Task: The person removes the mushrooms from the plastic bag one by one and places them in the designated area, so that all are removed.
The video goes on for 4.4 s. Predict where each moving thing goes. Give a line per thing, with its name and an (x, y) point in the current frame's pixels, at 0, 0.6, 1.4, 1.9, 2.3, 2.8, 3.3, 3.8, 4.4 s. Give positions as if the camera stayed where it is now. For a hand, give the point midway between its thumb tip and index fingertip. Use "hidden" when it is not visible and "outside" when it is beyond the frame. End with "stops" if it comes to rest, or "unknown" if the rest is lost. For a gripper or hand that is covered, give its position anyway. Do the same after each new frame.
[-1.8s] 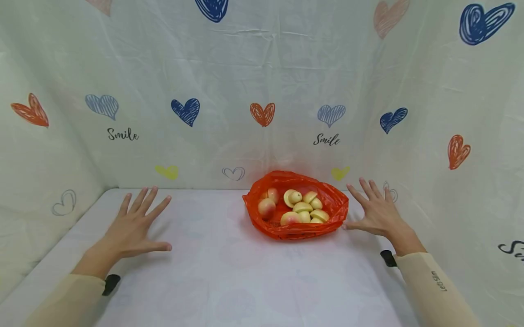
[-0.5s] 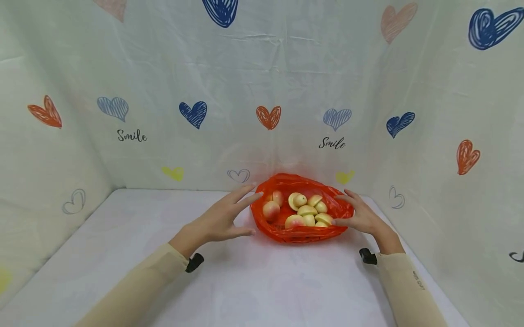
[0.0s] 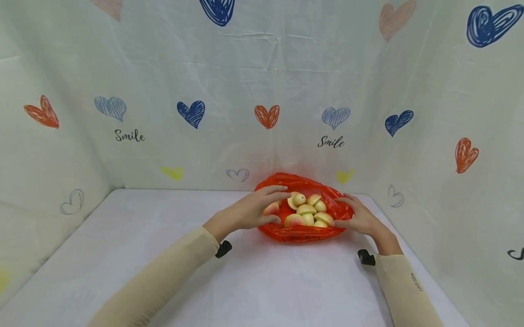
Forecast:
cream mushroom with pink cap: (272, 208) (272, 208) (274, 207) (277, 209) (279, 211) (282, 213) (282, 214) (281, 213) (284, 208)

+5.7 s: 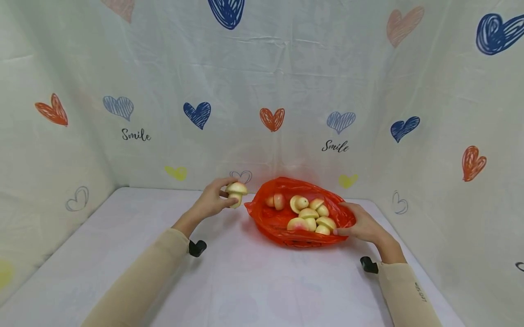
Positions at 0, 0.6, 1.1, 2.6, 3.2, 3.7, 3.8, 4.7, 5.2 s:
cream mushroom with pink cap: (236, 193) (232, 203) (231, 207) stops
left hand: (235, 192) (232, 200) (231, 204) (231, 206) (262, 208) (288, 218) (293, 219) (308, 224) (303, 225)

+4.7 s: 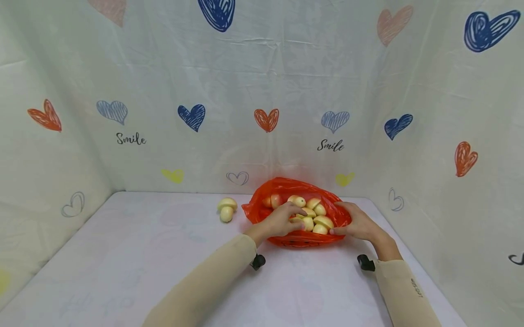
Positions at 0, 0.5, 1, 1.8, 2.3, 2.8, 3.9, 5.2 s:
cream mushroom with pink cap: (300, 223) (299, 223) (293, 222) (290, 220) stops
left hand: (304, 223) (300, 225) (293, 220) (291, 219) (290, 218) (286, 216) (288, 218) (293, 217)

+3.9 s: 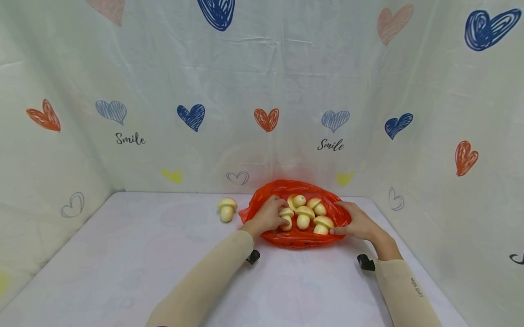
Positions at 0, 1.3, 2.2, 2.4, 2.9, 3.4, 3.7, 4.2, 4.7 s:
cream mushroom with pink cap: (286, 218) (289, 217) (279, 215) (264, 212) (227, 203) (206, 203) (202, 206) stops
left hand: (288, 217) (293, 216) (282, 214) (268, 211) (229, 203) (207, 202) (203, 204) stops

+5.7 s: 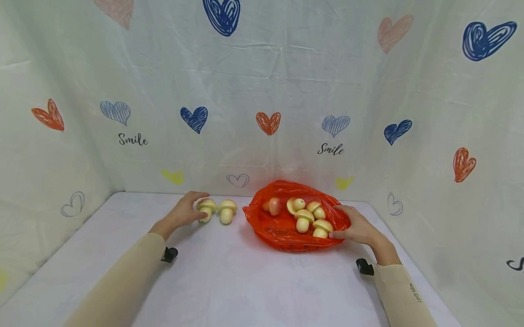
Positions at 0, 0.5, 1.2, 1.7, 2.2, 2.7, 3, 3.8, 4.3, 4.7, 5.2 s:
cream mushroom with pink cap: (273, 206) (273, 206) (273, 206) (273, 206) (273, 206) (273, 206) (273, 206) (276, 208) (280, 210) (281, 211) (282, 214)
left hand: (203, 206) (208, 212) (237, 213) (265, 212) (284, 215) (283, 212) (281, 212) (277, 212) (279, 215) stops

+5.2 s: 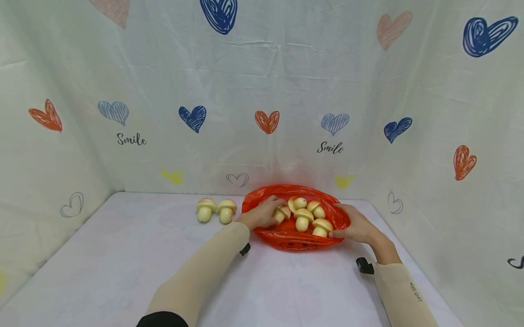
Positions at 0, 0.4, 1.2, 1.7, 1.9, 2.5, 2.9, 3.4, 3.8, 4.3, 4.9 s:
cream mushroom with pink cap: (282, 213) (282, 214) (281, 216) (266, 218) (253, 219) (214, 213) (190, 207) (181, 204) (181, 206) stops
left hand: (281, 215) (282, 216) (284, 216) (266, 220) (252, 220) (212, 215) (188, 209) (177, 205) stops

